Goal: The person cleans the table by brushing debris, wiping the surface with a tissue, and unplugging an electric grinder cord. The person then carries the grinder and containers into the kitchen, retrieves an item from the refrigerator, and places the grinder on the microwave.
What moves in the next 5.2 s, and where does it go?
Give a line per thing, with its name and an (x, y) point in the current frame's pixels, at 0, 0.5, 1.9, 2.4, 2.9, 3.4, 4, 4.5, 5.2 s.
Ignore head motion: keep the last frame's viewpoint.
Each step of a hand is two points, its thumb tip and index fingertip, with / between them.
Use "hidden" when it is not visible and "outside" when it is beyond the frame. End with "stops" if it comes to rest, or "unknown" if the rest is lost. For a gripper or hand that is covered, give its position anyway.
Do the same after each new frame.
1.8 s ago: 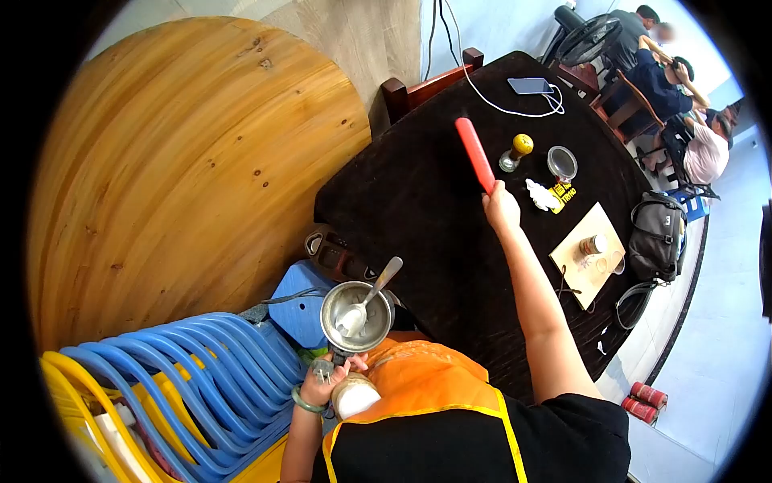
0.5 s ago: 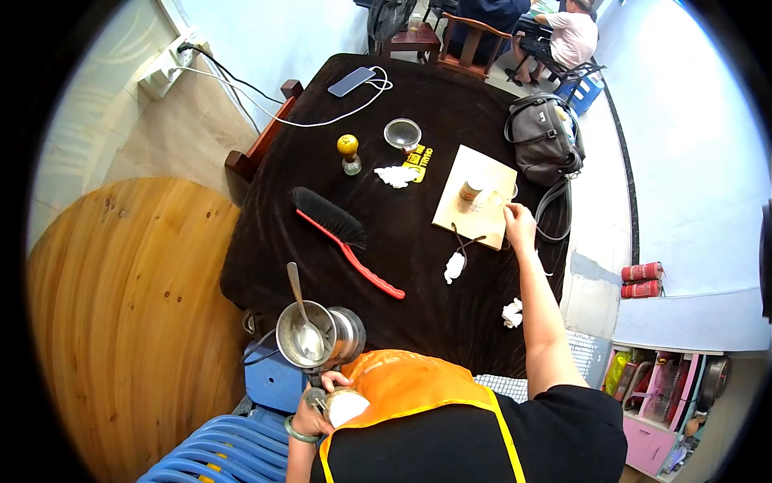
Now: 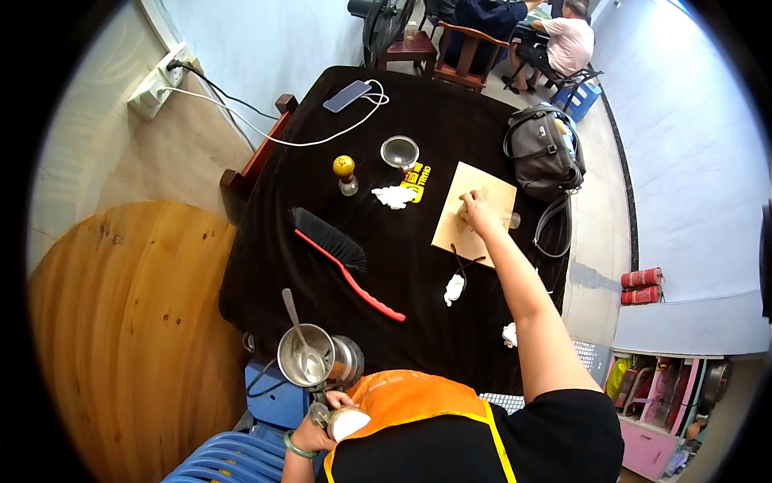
steel electric grinder with spoon: (318, 356) (320, 340) (324, 355) (336, 378) (327, 396) (336, 403) (362, 399) (372, 387) (282, 320)
jar with white lid: (347, 424) (346, 410) (352, 426) (363, 443) (365, 451) (377, 458) (401, 456) (417, 447) (333, 394)
small shaker jar with silver lid: (466, 209) (487, 240) (529, 261) (522, 296) stops
crumpled white tissue: (510, 334) (510, 334) (510, 334) (510, 334) (506, 327) (450, 288) (555, 276) (529, 267) (376, 198)
crumpled white tissue: (454, 289) (454, 289) (454, 289) (454, 289) (454, 289) (467, 276) hidden hidden hidden
left hand: (349, 444)/(335, 407) (345, 432)/(336, 391) (354, 446)/(347, 407) (367, 462)/(359, 425) (377, 472)/(356, 433) (389, 471)/(364, 439) (415, 475)/(390, 434) (432, 464)/(400, 426) (347, 422)/(317, 369)
right hand: (464, 215)/(463, 196) (483, 236)/(486, 234) (535, 248)/(540, 241) (512, 296)/(520, 290) (504, 334)/(506, 327) (451, 295)/(455, 284) (554, 275)/(559, 270) (536, 270)/(535, 264) (378, 204)/(380, 194)

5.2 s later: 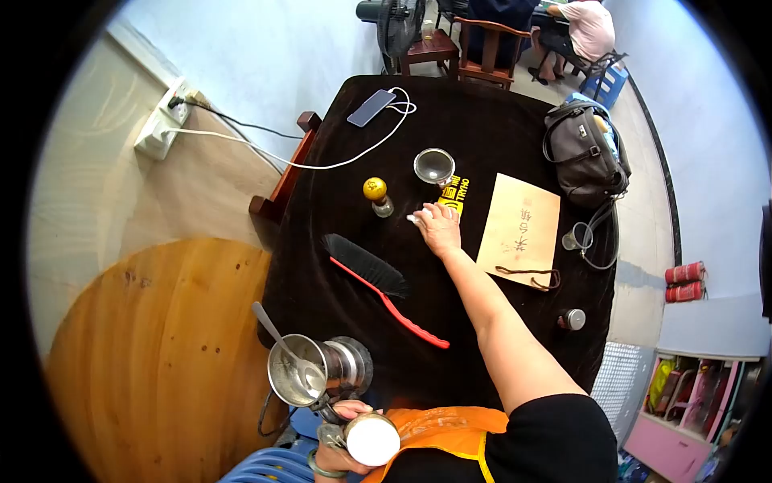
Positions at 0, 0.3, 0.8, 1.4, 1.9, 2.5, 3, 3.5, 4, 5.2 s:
steel electric grinder with spoon: (317, 368) (304, 343) (367, 312) (479, 347) (677, 383) (719, 283) (731, 210) (716, 144) (695, 91) (633, 16)
jar with white lid: (372, 440) (347, 422) (375, 399) (468, 429) (653, 430) (716, 324) (734, 238) (723, 164) (702, 105) (641, 23)
small shaker jar with silver lid: (572, 320) (572, 320) (572, 320) (604, 369) (644, 432) (697, 345) (718, 280) (714, 192) (702, 143) (640, 36)
crumpled white tissue: (413, 219) (443, 241) (564, 358) hidden hidden hidden hidden hidden hidden hidden
left hand: (384, 466)/(355, 415) (355, 450)/(335, 396) (366, 430)/(374, 372) (457, 456)/(471, 403) (647, 451)/(656, 408) (715, 338)/(714, 312) (738, 246)/(730, 232) (726, 169)/(719, 160) (705, 108)/(699, 102) (643, 24)/(638, 22)
right hand: (415, 225)/(417, 214) (447, 232)/(452, 236) (564, 351)/(586, 336) (593, 370)/(606, 365) (639, 433)/(646, 429) (693, 347)/(697, 344) (716, 279)/(717, 280) (713, 191)/(713, 193) (701, 141)/(702, 144) (640, 36)/(640, 37)

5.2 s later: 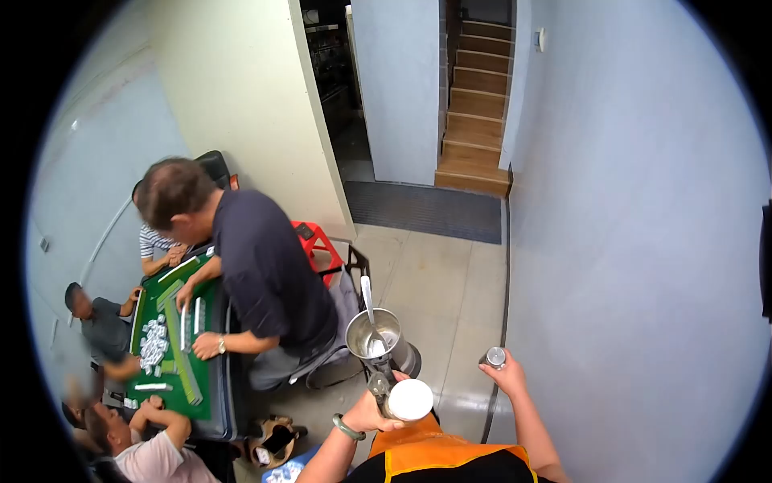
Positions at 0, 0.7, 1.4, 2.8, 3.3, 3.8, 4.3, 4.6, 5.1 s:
steel electric grinder with spoon: (381, 341) (382, 123) (339, 102) (276, 105) (279, 106) (280, 108) (280, 109) (280, 108) (286, 102)
jar with white lid: (410, 400) (398, 136) (353, 105) (286, 103) (287, 104) (289, 105) (289, 105) (290, 105) (294, 100)
small shaker jar with silver lid: (493, 357) (471, 175) (392, 122) (309, 107) (308, 104) (300, 107) (297, 111) (300, 105) (319, 90)
left hand: (405, 426)/(407, 380) (398, 136)/(394, 137) (355, 105)/(350, 106) (288, 100)/(283, 106) (289, 100)/(283, 108) (291, 101)/(286, 109) (292, 101)/(286, 109) (292, 102)/(287, 109) (296, 98)/(292, 103)
right hand: (482, 367)/(497, 357) (464, 175)/(473, 176) (388, 124)/(393, 124) (307, 108)/(310, 108) (305, 105)/(308, 105) (297, 108)/(302, 107) (295, 111)/(300, 110) (299, 106)/(301, 106) (317, 90)/(320, 91)

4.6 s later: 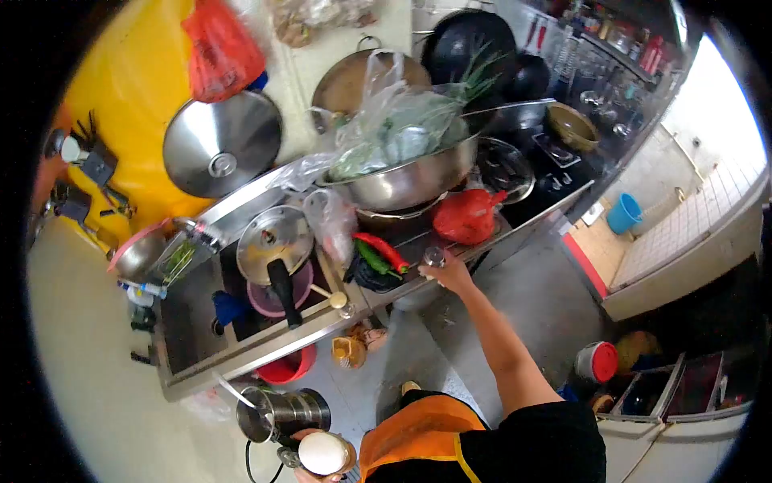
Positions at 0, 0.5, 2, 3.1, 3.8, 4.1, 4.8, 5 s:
steel electric grinder with spoon: (281, 414) (324, 401) (592, 189) (598, 184) (595, 192) (591, 196) (584, 212) (585, 214)
jar with white lid: (326, 454) (356, 458) (613, 231) (617, 201) (617, 212) (613, 212) (607, 221) (607, 222)
small shaker jar with silver lid: (433, 257) (529, 339) (616, 266) (623, 234) (624, 239) (619, 244) (624, 251) (623, 254)
left hand: (345, 457)/(315, 425) (371, 475)/(347, 433) (615, 245)/(608, 217) (625, 210)/(610, 197) (619, 218)/(609, 208) (612, 217)/(607, 208) (607, 229)/(597, 218) (609, 232)/(599, 222)
right hand: (423, 269)/(435, 258) (522, 347)/(533, 331) (626, 270)/(616, 252) (629, 225)/(625, 217) (630, 231)/(628, 230) (624, 234)/(620, 228) (629, 241)/(628, 247) (628, 245)/(625, 253)

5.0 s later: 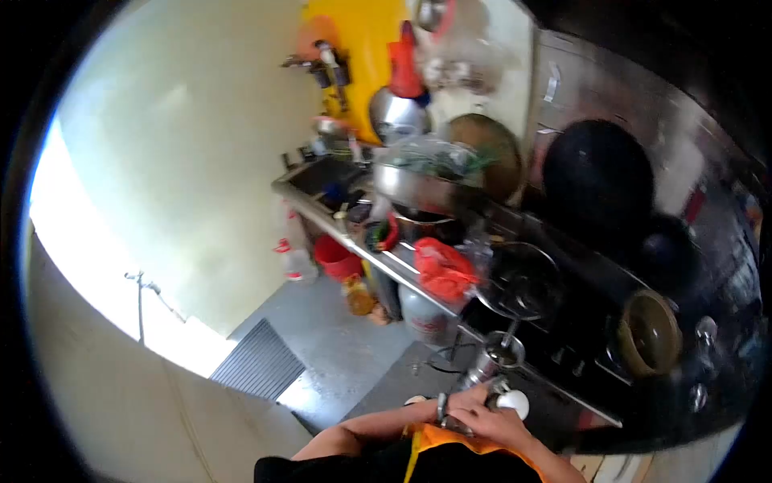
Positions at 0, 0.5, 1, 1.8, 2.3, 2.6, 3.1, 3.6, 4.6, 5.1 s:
steel electric grinder with spoon: (496, 359) (510, 348) (509, 341) (477, 333) (444, 314) (403, 310) (379, 305) (385, 337) (294, 366) (307, 453)
jar with white lid: (511, 405) (516, 389) (514, 388) (490, 377) (466, 361) (426, 352) (388, 347) (396, 382) (318, 401) (361, 459)
small shaker jar with silver lid: (456, 423) (474, 418) hidden hidden hidden hidden hidden hidden hidden hidden
crumpled white tissue: hidden hidden hidden hidden (537, 374) hidden hidden hidden hidden (274, 427)
left hand: (494, 408)/(506, 393) (503, 405)/(512, 383) (512, 403)/(512, 370) (486, 390)/(486, 371) (467, 381)/(456, 342) (424, 373)/(420, 340) (374, 365)/(385, 333) (395, 402)/(405, 370) (309, 390)/(314, 388) (336, 458)/(342, 456)
right hand: (473, 428)/(447, 412) (487, 415)/(481, 405) unknown

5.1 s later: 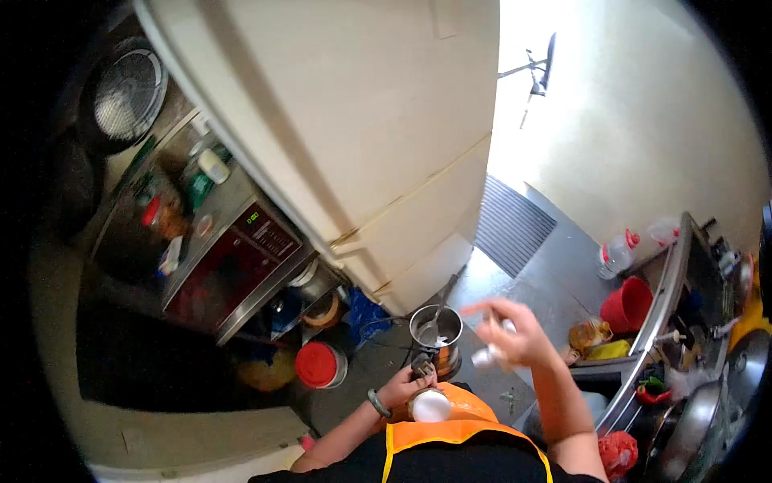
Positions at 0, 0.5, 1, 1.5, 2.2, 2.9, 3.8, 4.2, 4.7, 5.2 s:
steel electric grinder with spoon: (437, 337) (324, 373) (314, 336) (336, 320) (297, 328) (290, 329) (304, 339) (310, 336) (298, 325) (312, 344)
jar with white lid: (429, 407) (358, 434) (339, 401) (350, 383) (330, 368) (322, 49) (256, 63) (258, 65) (258, 65) hidden
crumpled white tissue: (492, 344) (328, 252) hidden hidden hidden (350, 76) (272, 78) (348, 86) hidden hidden
white refrigerator door: (344, 103) (372, 87) (589, 117) (609, 113) (609, 113) (609, 113) (609, 113) (609, 113) (621, 116) (586, 133)
left hand: (431, 376)/(432, 381) (337, 407)/(343, 410) (322, 373)/(326, 376) (338, 352)/(343, 359) (309, 348)/(313, 350) (314, 361)/(310, 350) (321, 341)/(317, 330) (323, 359)/(318, 347) (300, 351)/(301, 344) (300, 370)/(310, 370)
right hand: (474, 334)/(466, 313) (299, 240)/(313, 235) (515, 325)/(529, 307) (526, 355)/(561, 324) (325, 391)/(317, 352) (317, 59)/(322, 43) (248, 67)/(260, 58) (334, 61)/(324, 67) (578, 299)/(571, 295) (521, 311)/(518, 300)

